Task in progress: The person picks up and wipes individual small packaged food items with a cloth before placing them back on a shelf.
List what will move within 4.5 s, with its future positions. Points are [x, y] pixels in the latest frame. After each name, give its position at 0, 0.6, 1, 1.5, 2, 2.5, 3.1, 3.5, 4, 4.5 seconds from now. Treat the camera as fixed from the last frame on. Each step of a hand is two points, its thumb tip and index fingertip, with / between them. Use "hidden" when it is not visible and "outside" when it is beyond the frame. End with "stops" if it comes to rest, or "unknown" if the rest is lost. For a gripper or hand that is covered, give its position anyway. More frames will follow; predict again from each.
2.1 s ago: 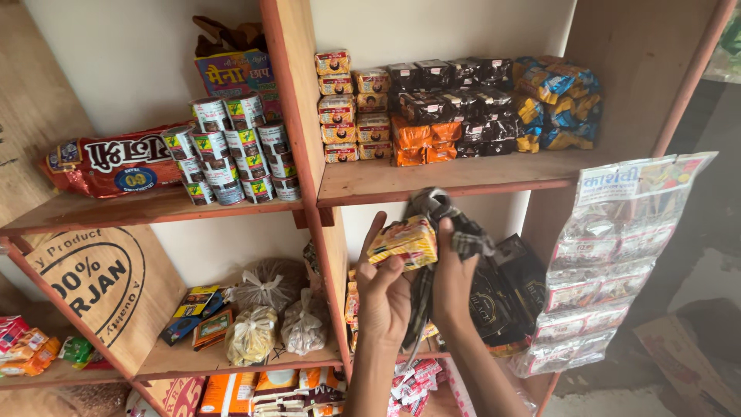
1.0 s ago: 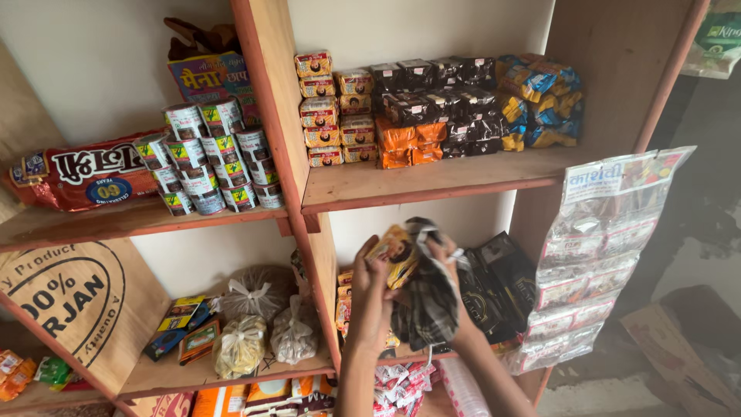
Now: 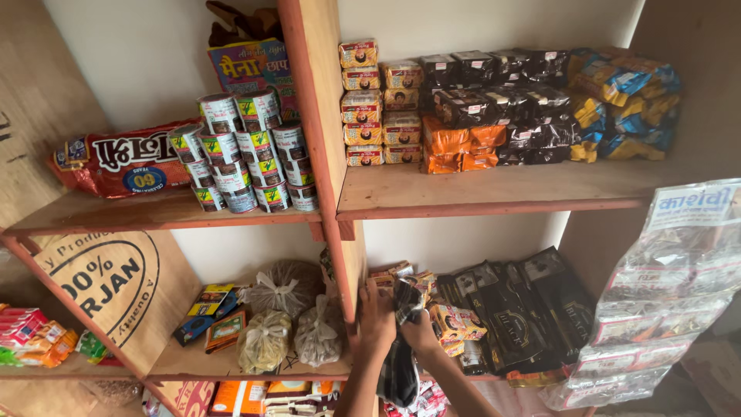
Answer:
dark checked cloth: [402, 342] [494, 212] [424, 185] [425, 184] [429, 185] [406, 208] [418, 263] [438, 305] [434, 342] [474, 335]
yellow Parle-G biscuit packet: [383, 281] [381, 307] stops
yellow Parle-G biscuit packet: [361, 107] [361, 107] [370, 109] [379, 111] [391, 123] [385, 188] [377, 286] [398, 295] [417, 283] [424, 314]
left hand: [390, 305]/[388, 291] [419, 192]/[429, 154] [367, 110]/[349, 79] [392, 119]/[354, 99] [413, 140]/[371, 98] [395, 204]/[376, 177] [408, 291]/[365, 257] [426, 312]/[394, 279] [408, 305]/[404, 278] [446, 378]/[409, 293]
right hand: [400, 323]/[398, 314] [480, 203]/[464, 182] [425, 157]/[430, 123] [431, 149]/[434, 120] [439, 155]/[441, 125] [378, 252]/[373, 209] [409, 286]/[411, 253] [436, 315]/[442, 288] [437, 347]/[428, 331] [454, 302]/[431, 293]

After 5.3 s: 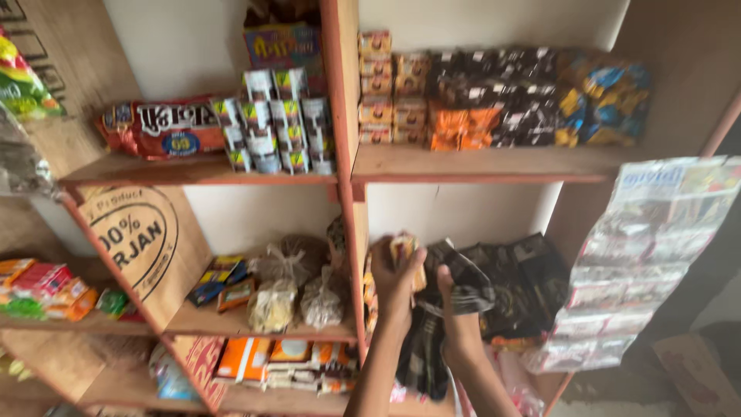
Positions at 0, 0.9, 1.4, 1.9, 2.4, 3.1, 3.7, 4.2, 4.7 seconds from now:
dark checked cloth: [446, 307] [441, 349] [407, 302] [431, 282] [452, 160] [474, 140] [457, 166] [456, 216] [469, 268]
yellow Parle-G biscuit packet: [404, 258] [428, 290] [384, 251] [380, 254] [380, 254] [380, 254] [380, 254] hidden hidden
yellow Parle-G biscuit packet: [410, 114] [410, 114] [410, 114] [410, 114] [410, 114] [404, 99] [413, 156] [413, 202] [413, 259]
left hand: [421, 251]/[399, 237] [416, 288]/[417, 286] [378, 268]/[369, 251] [409, 268]/[408, 241] [415, 132]/[422, 106] [413, 140]/[411, 91] [436, 177]/[412, 128] [433, 217]/[426, 176] [443, 285]/[406, 210]
right hand: [439, 265]/[431, 264] [437, 306]/[427, 306] [395, 255]/[400, 257] [416, 256]/[417, 251] [433, 202]/[443, 172] [457, 134]/[473, 119] [442, 167]/[453, 148] [444, 231]/[451, 208] [440, 262]/[448, 244]

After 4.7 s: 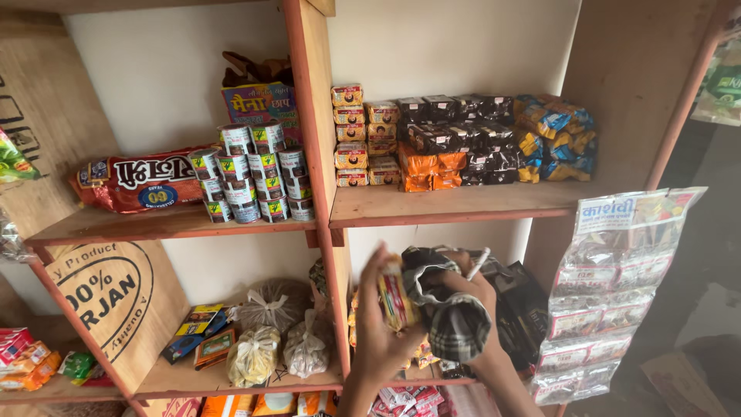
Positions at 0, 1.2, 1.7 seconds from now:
dark checked cloth: [448, 301] [454, 279] [448, 287]
yellow Parle-G biscuit packet: [394, 295] [405, 279] [400, 284]
left hand: [424, 320]/[384, 247] [429, 306]/[381, 241] [434, 297]/[393, 253]
right hand: [420, 296]/[427, 279] [426, 287]/[417, 270] [423, 280]/[416, 279]

